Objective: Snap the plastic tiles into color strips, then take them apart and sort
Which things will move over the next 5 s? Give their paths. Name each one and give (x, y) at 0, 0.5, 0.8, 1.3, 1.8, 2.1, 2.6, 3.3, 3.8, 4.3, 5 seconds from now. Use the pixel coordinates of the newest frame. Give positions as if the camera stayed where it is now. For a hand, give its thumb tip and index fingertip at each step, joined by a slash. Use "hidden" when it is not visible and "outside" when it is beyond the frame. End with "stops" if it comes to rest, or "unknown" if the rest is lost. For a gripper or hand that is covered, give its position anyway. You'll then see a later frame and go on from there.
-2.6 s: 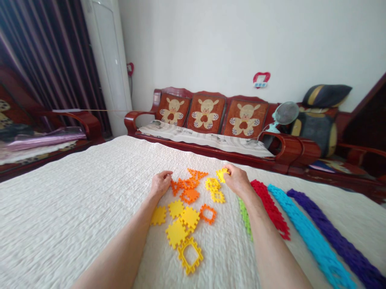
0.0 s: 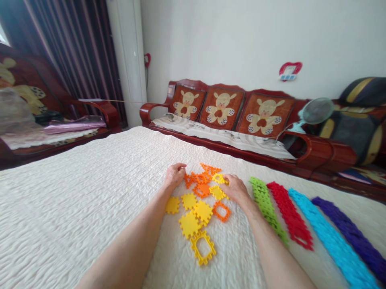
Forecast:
small yellow square frame tile: (220, 178) (221, 180) (233, 175) (223, 180) (221, 177) (236, 174) (232, 178) (234, 176) (236, 175) stops
right hand: (223, 184)/(223, 179) (226, 184)/(224, 181) (234, 181)/(233, 176) (222, 180)/(222, 177) (226, 178)/(224, 174) (242, 173)/(237, 171) (234, 178)/(232, 177) (236, 183)/(232, 172) (237, 181)/(235, 171) (239, 181)/(233, 170) (224, 186)/(219, 181)

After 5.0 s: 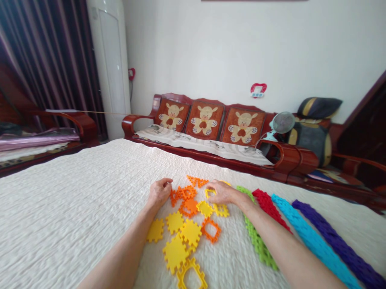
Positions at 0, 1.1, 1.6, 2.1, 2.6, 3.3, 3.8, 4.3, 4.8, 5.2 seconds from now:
small solid yellow square tile: (205, 209) (205, 209) (205, 209) (205, 209) (205, 209) (205, 209) (205, 209) (203, 207) (210, 203) (215, 209)
small yellow square frame tile: (211, 193) (225, 195) (227, 189) stops
small yellow square frame tile: (221, 210) (221, 210) (221, 210) (221, 210) (219, 209) (227, 195) stops
right hand: (212, 199)/(207, 193) (225, 199)/(229, 196) (231, 196)/(231, 190) (233, 196)/(229, 189) (223, 218)/(216, 207) (232, 202)/(224, 188) (218, 208)/(214, 195) (206, 213)/(207, 202) (217, 204)/(213, 207) (219, 207)/(219, 199)

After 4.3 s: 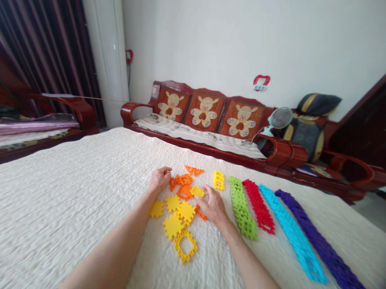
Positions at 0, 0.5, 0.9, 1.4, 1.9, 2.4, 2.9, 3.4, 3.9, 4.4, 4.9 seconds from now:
small solid yellow square tile: (197, 192) (204, 189) (208, 194) (211, 191) (218, 188) (218, 189) (218, 188) (219, 188) (219, 185) (220, 185) (210, 193)
right hand: (200, 197)/(201, 188) (210, 189)/(206, 192) (212, 192)/(212, 186) (211, 194)/(212, 186) (221, 191)/(222, 181) (220, 195)/(220, 188) (221, 193)/(219, 188) (223, 194)/(223, 187) (220, 189)/(220, 181) (221, 189)/(222, 180) (221, 189)/(220, 183)

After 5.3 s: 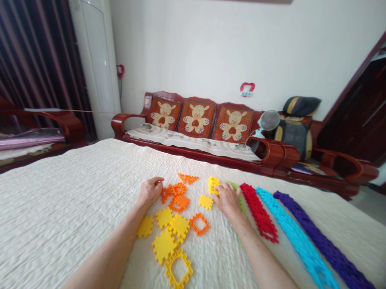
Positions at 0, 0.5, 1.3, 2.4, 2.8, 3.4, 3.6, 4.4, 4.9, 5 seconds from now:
small solid yellow square tile: (206, 202) (206, 202) (212, 204) (215, 192) (214, 189) stops
solid orange square tile: (179, 202) (179, 202) (179, 202) (179, 202) (179, 202) (179, 202) (180, 201) (215, 195) stops
right hand: (216, 194)/(216, 192) (211, 198)/(210, 193) (216, 196)/(209, 198) (217, 198)/(212, 186) (216, 194)/(214, 183) (187, 205)/(186, 195) (186, 208)/(183, 197) (221, 199)/(215, 186) (206, 208)/(198, 200) (199, 208)/(190, 198)

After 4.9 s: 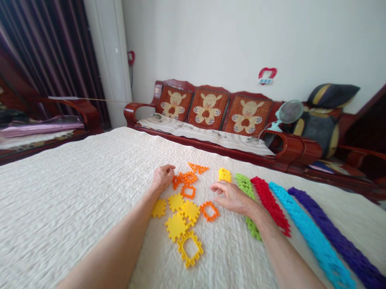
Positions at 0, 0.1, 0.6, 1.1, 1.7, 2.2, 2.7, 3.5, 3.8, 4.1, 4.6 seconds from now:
orange triangle tile: (198, 168) (198, 168) (198, 168) (202, 169) (192, 183) (192, 183) (192, 183) (188, 181) (188, 181) (186, 172) (193, 176)
left hand: (171, 171)/(175, 169) (171, 171)/(175, 169) (172, 171)/(176, 168) (203, 171)/(200, 164) (178, 175)/(180, 171) (180, 174)/(184, 175) (174, 170)/(178, 169) (182, 178)/(189, 172) (183, 179)/(190, 176) (180, 172)/(183, 170) (188, 177)/(191, 176)
right hand: (217, 197)/(209, 189) (210, 196)/(202, 186) (207, 190)/(200, 187) (217, 180)/(211, 187) (218, 180)/(212, 186) (200, 194)/(197, 191) (203, 191)/(199, 184) (200, 194)/(195, 186) (200, 194)/(195, 186) (199, 195)/(194, 188) (203, 187)/(201, 181)

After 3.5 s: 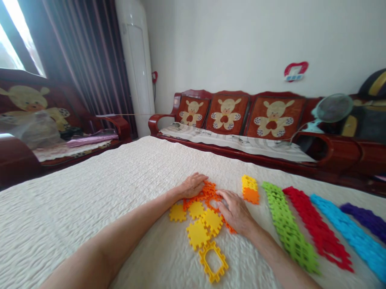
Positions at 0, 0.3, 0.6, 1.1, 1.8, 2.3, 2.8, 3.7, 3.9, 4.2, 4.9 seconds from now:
solid orange square tile: (251, 195) (251, 195) (251, 195) (251, 195) (251, 195) (251, 195) (248, 193) (224, 192) stops
orange triangle tile: (208, 188) (208, 187) (206, 179) (213, 183) (210, 182) (199, 176) stops
solid yellow square tile: (212, 221) (212, 221) (212, 221) (212, 221) (212, 221) (212, 221) (212, 221) (212, 221) (212, 221) (211, 222) (252, 193)
left hand: (202, 184)/(209, 178) (203, 185)/(210, 182) (199, 178)/(203, 176) (207, 183)/(211, 182) (203, 181)/(205, 181) (194, 175)/(196, 177) stops
right hand: (221, 202)/(216, 193) (221, 202)/(216, 193) (221, 203)/(214, 195) (224, 194)/(222, 188) (223, 199)/(219, 188) (219, 205)/(218, 197) (244, 197)/(244, 189) (227, 200)/(222, 189) (226, 227)/(207, 208) (222, 231)/(206, 212) (254, 200)/(253, 187)

